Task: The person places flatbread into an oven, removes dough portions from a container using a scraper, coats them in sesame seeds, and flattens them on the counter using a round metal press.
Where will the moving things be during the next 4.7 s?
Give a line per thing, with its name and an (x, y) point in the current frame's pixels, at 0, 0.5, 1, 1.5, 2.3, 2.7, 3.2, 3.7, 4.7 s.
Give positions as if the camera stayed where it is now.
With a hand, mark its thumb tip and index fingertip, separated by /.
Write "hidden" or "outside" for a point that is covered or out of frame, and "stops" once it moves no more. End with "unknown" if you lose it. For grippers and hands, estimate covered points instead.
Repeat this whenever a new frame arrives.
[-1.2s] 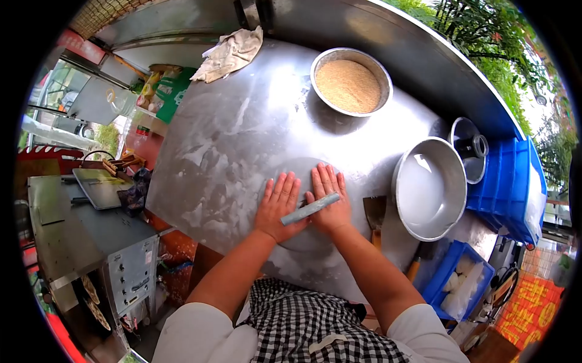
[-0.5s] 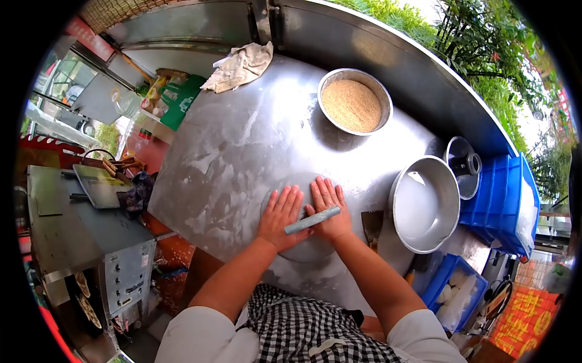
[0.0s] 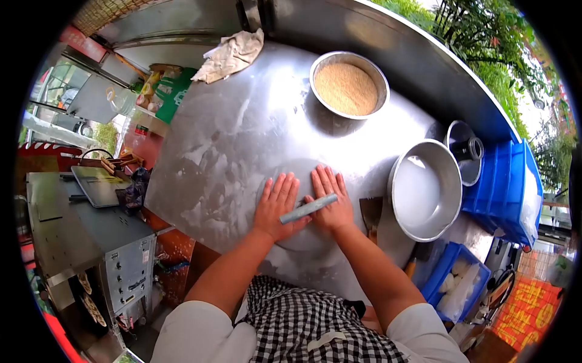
round metal press with handle: (303, 204) (304, 204) (303, 204) (304, 205) (303, 203) (303, 203) (302, 204) (284, 191) (195, 185)
left hand: (307, 219)/(294, 182) (308, 218)/(296, 180) (311, 223)/(300, 186) (311, 224)/(300, 187) (307, 215)/(292, 178) (303, 217)/(292, 181) (298, 224)/(304, 200) (280, 185)/(271, 177) (275, 243)/(272, 219)
right hand: (308, 197)/(316, 171) (313, 197)/(318, 174) (312, 197)/(318, 174) (313, 199)/(318, 175) (311, 195)/(321, 170) (312, 199)/(321, 175) (333, 215)/(343, 194) (358, 225)/(371, 204) (328, 212)/(339, 202)

